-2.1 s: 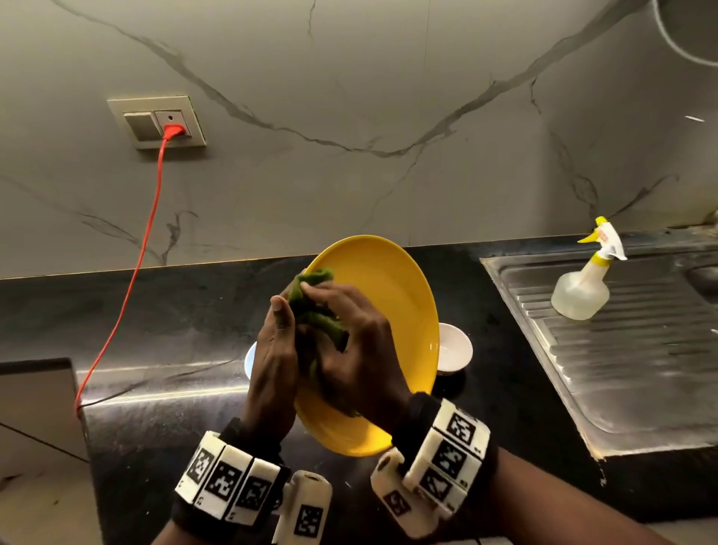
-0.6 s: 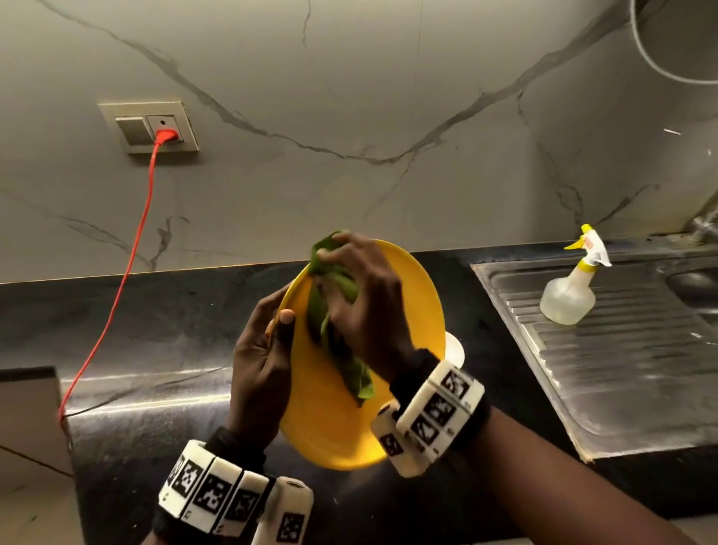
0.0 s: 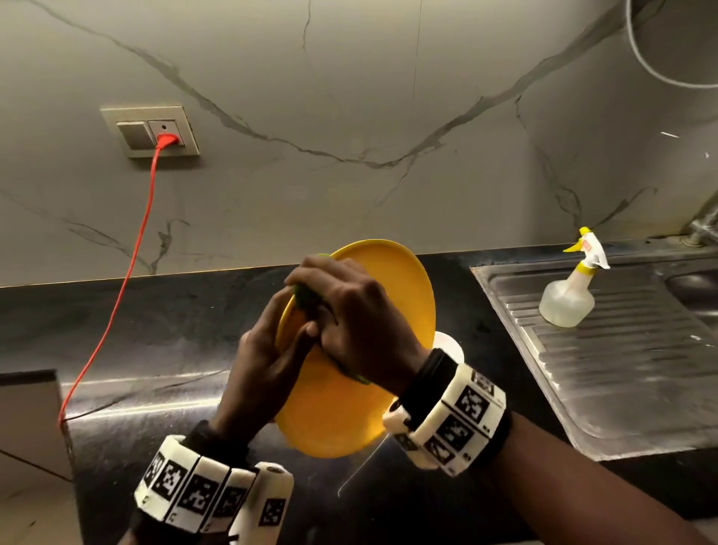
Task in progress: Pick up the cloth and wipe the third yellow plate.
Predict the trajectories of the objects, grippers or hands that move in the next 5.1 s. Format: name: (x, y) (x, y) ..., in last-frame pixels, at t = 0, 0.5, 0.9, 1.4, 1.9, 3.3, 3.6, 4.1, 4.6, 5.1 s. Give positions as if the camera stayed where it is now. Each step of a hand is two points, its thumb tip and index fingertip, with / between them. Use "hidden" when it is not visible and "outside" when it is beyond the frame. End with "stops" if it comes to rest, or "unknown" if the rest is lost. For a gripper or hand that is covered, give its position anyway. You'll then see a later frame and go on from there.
yellow plate: (353, 348) (354, 379) (342, 386) (349, 398) (350, 385) (361, 384) (366, 381) (359, 388) (352, 388) (353, 399)
green cloth: (314, 306) (346, 329) (364, 332) (338, 347) (312, 331) (348, 349) (330, 369) (327, 376) (382, 335) (350, 354)
left hand: (311, 326)/(306, 279) (287, 340)/(306, 302) (286, 334)/(301, 305) (305, 340)/(319, 318) (303, 341)/(316, 330) (307, 343)/(318, 304) (304, 338)/(318, 304) (298, 338)/(311, 304) (304, 360)/(304, 309) (293, 349)/(309, 312)
right hand: (315, 308)/(295, 275) (335, 298)/(324, 268) (360, 291)/(347, 261) (340, 324)/(318, 298) (313, 345)/(293, 320) (349, 305)/(358, 296) (311, 350)/(315, 330) (319, 345)/(295, 298) (367, 279)/(366, 284) (343, 314)/(329, 278)

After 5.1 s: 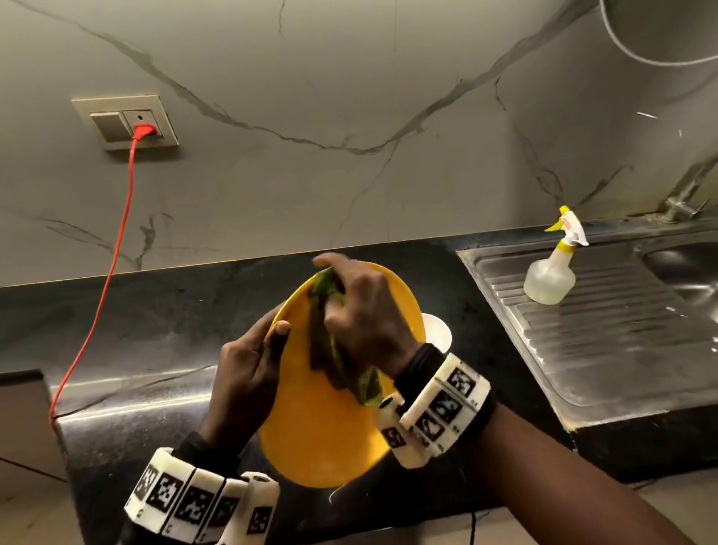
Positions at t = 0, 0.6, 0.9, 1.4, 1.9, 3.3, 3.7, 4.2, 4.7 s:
yellow plate: (340, 373) (329, 384) (329, 370) (338, 367) (346, 353) (339, 365) (338, 366) (341, 346) (338, 377)
green cloth: (338, 334) (324, 355) (355, 333) (345, 333) (321, 347) (343, 330) (343, 331) (332, 333) (341, 344)
left hand: (279, 327)/(294, 292) (284, 326)/(290, 323) (292, 332)/(291, 318) (287, 330)/(294, 300) (295, 342)/(312, 324) (293, 339)/(294, 289) (291, 338)/(296, 285) (309, 344)/(301, 281) (284, 343)/(307, 315)
right hand: (329, 295)/(314, 261) (314, 307)/(301, 275) (346, 281)/(338, 267) (336, 281)/(324, 259) (313, 319)/(294, 299) (351, 267)/(365, 264) (344, 283)/(351, 245) (325, 299)/(312, 280) (328, 289)/(326, 264)

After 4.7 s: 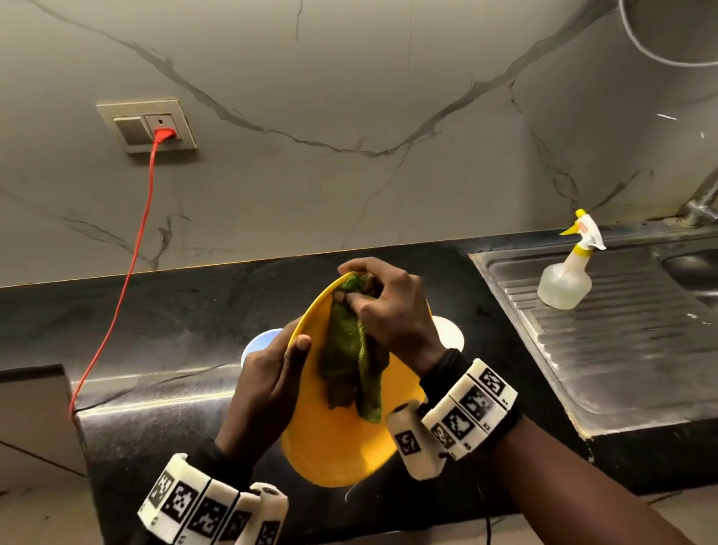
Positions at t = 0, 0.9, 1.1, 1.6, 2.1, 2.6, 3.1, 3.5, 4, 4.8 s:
yellow plate: (352, 378) (355, 372) (345, 357) (353, 351) (340, 351) (335, 350) (338, 352) (335, 346) (343, 345) (308, 307)
green cloth: (355, 345) (346, 353) (332, 397) (325, 326) (320, 291) (292, 315) (295, 348) (367, 313) (348, 281) (379, 328)
left hand: (301, 343)/(322, 316) (304, 349)/(320, 316) (301, 335)/(320, 334) (284, 322)/(301, 291) (261, 325)/(273, 297) (255, 332)/(270, 297) (262, 329)/(273, 297) (261, 328)/(271, 293) (279, 325)/(281, 288) (237, 291)/(243, 264)
right hand: (342, 290)/(340, 265) (332, 311)/(320, 292) (304, 354)/(285, 327) (311, 315)/(322, 295) (314, 301)/(325, 261) (292, 338)/(286, 300) (281, 352)/(277, 312) (360, 271)/(358, 253) (338, 304)/(336, 265) (377, 337)/(369, 324)

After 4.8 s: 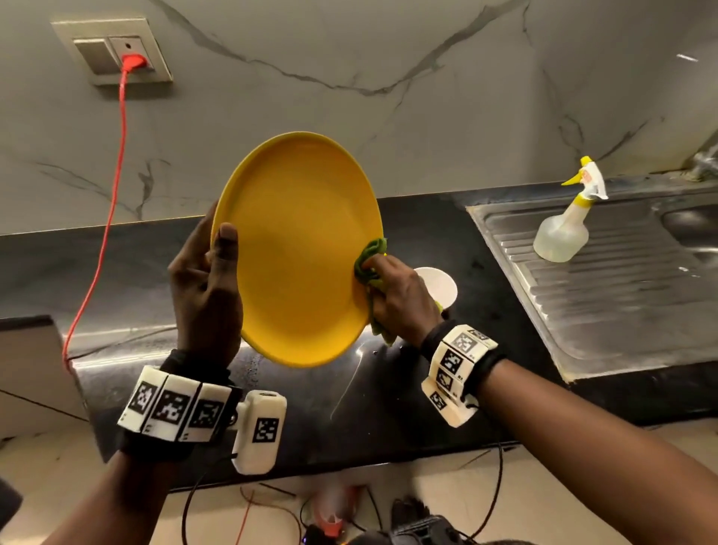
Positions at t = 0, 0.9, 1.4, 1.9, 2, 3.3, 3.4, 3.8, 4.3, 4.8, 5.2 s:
yellow plate: (298, 248) (320, 274) (321, 259) (321, 274) (314, 275) (288, 256) (282, 259) (298, 261) (319, 269) (298, 262) (295, 245)
green cloth: (372, 275) (364, 267) (317, 303) (372, 230) (376, 247) (261, 314) (277, 327) (352, 203) (275, 261) (359, 290) (267, 320)
left hand: (221, 228)/(228, 202) (240, 251)/(245, 220) (227, 232)/(242, 213) (242, 248)/(251, 223) (231, 246)/(240, 221) (189, 232)/(219, 242) (181, 237)/(210, 248) (217, 236)/(233, 222) (234, 230)/(262, 237) (226, 230)/(236, 210) (210, 226)/(231, 224)
right hand: (371, 285)/(363, 272) (359, 255)/(367, 225) (276, 340)/(259, 299) (369, 224)/(355, 188) (377, 244)/(367, 205) (257, 347)/(247, 333) (284, 352)/(275, 343) (353, 217)/(347, 199) (272, 261)/(258, 233) (354, 277)/(353, 273) (257, 336)/(261, 313)

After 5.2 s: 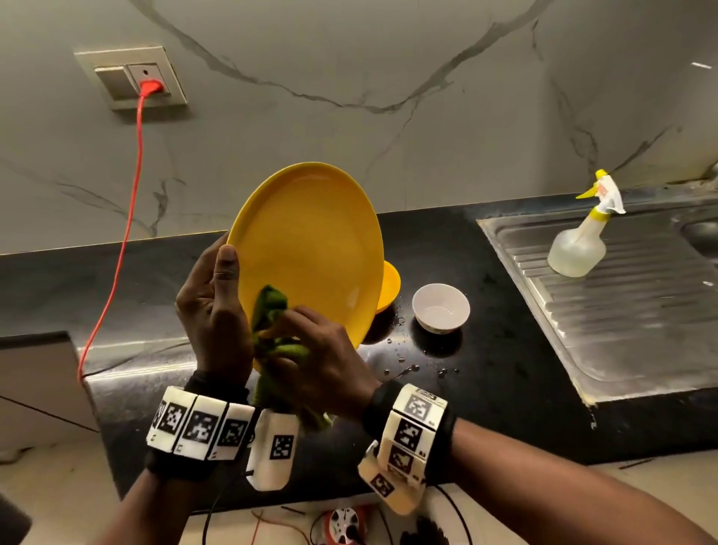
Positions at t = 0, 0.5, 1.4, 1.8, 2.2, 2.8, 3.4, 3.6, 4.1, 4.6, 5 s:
yellow plate: (305, 267) (326, 302) (304, 277) (307, 260) (348, 252) (384, 310) (367, 318) (374, 318) (367, 299) (352, 300) (354, 311)
green cloth: (277, 343) (323, 250) (357, 356) (382, 315) (470, 243) (366, 251) (422, 247) (415, 246) (427, 250) (404, 253) (415, 249)
left hand: (221, 252)/(242, 247) (239, 275)/(250, 252) (208, 248)/(201, 219) (219, 230)/(216, 197) (294, 241)/(282, 252) (364, 290)/(361, 264) (348, 295)/(338, 278) (347, 293)/(342, 270) (345, 299)/(332, 270) (333, 292)/(313, 283) (360, 299)/(346, 284)
right hand: (267, 360)/(271, 336) (332, 207)/(346, 199) (344, 399)/(333, 332) (375, 331)/(372, 326) (441, 196)/(434, 177) (350, 275)/(349, 244) (361, 246)/(352, 217) (338, 249)/(328, 233) (430, 192)/(415, 202) (413, 192)/(394, 201) (334, 237)/(334, 238)

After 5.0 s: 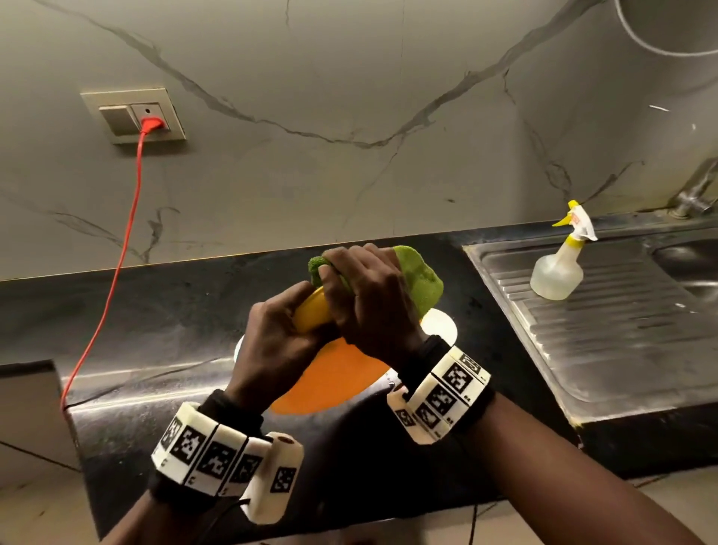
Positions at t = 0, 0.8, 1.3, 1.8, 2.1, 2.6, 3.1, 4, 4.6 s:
yellow plate: (343, 336) (346, 341) (350, 341) (352, 328) (360, 319) (372, 323) (353, 317) (349, 327) (340, 333)
green cloth: (401, 276) (377, 274) (407, 280) (403, 279) (426, 306) (440, 263) (408, 274) (403, 271) (393, 276)
left hand: (349, 324)/(336, 310) (340, 327)/(322, 318) (351, 327)/(336, 307) (341, 322)/(323, 317) (339, 322)/(321, 314) (375, 321)/(370, 292) (333, 330)/(316, 320) (344, 340)/(315, 335) (342, 351)/(347, 310)
right hand: (324, 266)/(325, 266) (362, 242)/(353, 245) (374, 247)/(367, 251) (417, 229)/(399, 240) (450, 250)/(431, 253) (375, 242)/(374, 245) (430, 227)/(411, 239) (417, 219)/(404, 229) (404, 219)/(386, 232)

